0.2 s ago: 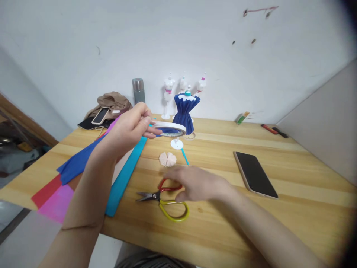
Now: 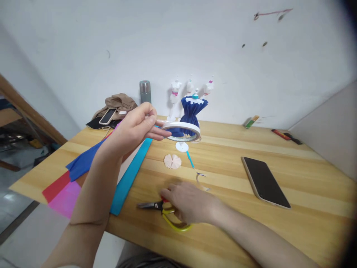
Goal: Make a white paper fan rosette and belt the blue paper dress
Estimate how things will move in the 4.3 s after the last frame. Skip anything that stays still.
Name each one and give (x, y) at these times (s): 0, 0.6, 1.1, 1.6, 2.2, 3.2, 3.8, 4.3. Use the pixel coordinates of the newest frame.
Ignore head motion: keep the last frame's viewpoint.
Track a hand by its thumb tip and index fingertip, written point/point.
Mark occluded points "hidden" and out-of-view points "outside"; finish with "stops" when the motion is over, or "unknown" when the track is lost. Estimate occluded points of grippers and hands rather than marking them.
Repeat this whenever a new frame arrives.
white tape roll: (181, 131) (188, 128) (197, 133) (197, 128) (196, 129) (188, 134) (196, 150) (199, 155)
scissors with red and yellow handles: (162, 206) (185, 155) (188, 155) (186, 154) (182, 154) (183, 159) (221, 149) (221, 142)
left hand: (158, 115)/(155, 121) (172, 118)/(163, 123) (178, 127)/(174, 131) (177, 126)/(175, 130) (177, 127)/(175, 132) (171, 123)/(168, 126) unknown
right hand: (174, 211)/(164, 199) (190, 161)/(174, 158) (191, 154)/(178, 155) (187, 152)/(175, 157) (184, 153)/(173, 157) (182, 162)/(176, 161) (202, 150)/(213, 136) (204, 143)/(216, 117)

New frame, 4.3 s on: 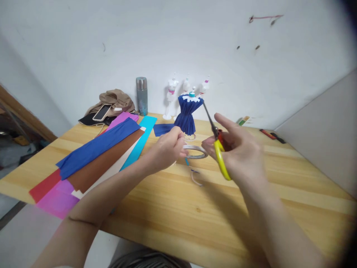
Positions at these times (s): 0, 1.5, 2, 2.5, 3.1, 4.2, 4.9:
white tape roll: (195, 152) (201, 147) hidden hidden hidden hidden hidden
scissors with red and yellow handles: (216, 139) (226, 133) (210, 143) (195, 140) (200, 141) hidden (206, 136)
left hand: (183, 139)/(181, 142) (188, 147)/(180, 148) (227, 172)/(223, 182) (225, 158)/(228, 164) (227, 158)/(228, 159) (226, 163)/(223, 165) (237, 159)/(237, 157)
right hand: (200, 140)/(212, 116) (208, 144)/(207, 129) (207, 148)/(202, 142) (206, 150)/(207, 153) (204, 147)/(199, 145) unknown

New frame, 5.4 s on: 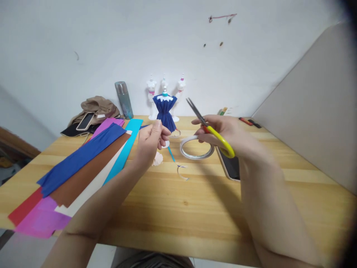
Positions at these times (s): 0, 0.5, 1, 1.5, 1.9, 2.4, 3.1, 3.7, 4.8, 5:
white tape roll: (196, 147) (186, 143) (185, 142) (183, 144) (179, 144) (166, 138) (159, 131) (162, 132) (158, 133) (167, 142)
scissors with red and yellow handles: (208, 127) (207, 123) (204, 127) (200, 128) (198, 123) (209, 119) (172, 147) (170, 145) (150, 187) (150, 187)
left hand: (161, 115)/(168, 134) (164, 120)/(178, 136) (175, 126)/(172, 145) (179, 130)/(173, 144) (170, 126)/(174, 141) (157, 118)/(158, 132) (151, 116)/(151, 132) (155, 120)/(157, 134) (146, 108)/(147, 125) (160, 116)/(159, 132)
right hand: (196, 135)/(193, 128) (191, 136)/(190, 121) (189, 138)/(186, 122) (185, 138)/(182, 124) (184, 134)/(183, 121) (207, 118)/(192, 124) (178, 135)/(161, 157) (170, 134)/(160, 147) (182, 141)/(186, 147) (186, 128)/(178, 133)

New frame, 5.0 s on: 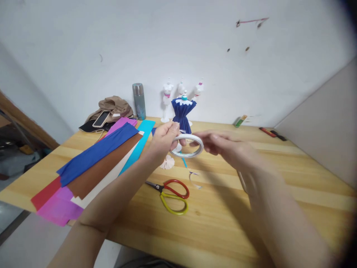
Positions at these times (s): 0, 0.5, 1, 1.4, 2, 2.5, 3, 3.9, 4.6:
white tape roll: (187, 146) (209, 164) (205, 161) (201, 157) stops
small piece of tape: hidden hidden (178, 125) (191, 139) (198, 140) (197, 140) (200, 139) (179, 155) (179, 156)
left hand: (181, 119)/(178, 135) (171, 115)/(172, 127) (183, 122)/(180, 136) (195, 133)/(188, 145) (192, 140)/(191, 126) (195, 142)/(193, 126) (196, 147)/(196, 132) (177, 144)/(181, 140) (176, 145)/(178, 136)
right hand: (208, 134)/(197, 138) (205, 152)/(206, 160) unknown

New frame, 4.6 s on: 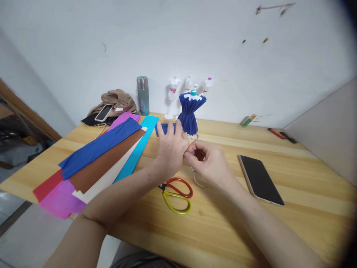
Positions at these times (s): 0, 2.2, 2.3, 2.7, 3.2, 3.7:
small piece of tape: (184, 154) (195, 154) (196, 153) (198, 148) (201, 143) (209, 141)
right hand: (186, 155)/(191, 159) (193, 151)/(203, 151) (199, 147)/(207, 149) (215, 138)/(216, 137) (200, 143)/(202, 147) (207, 141)/(214, 147)

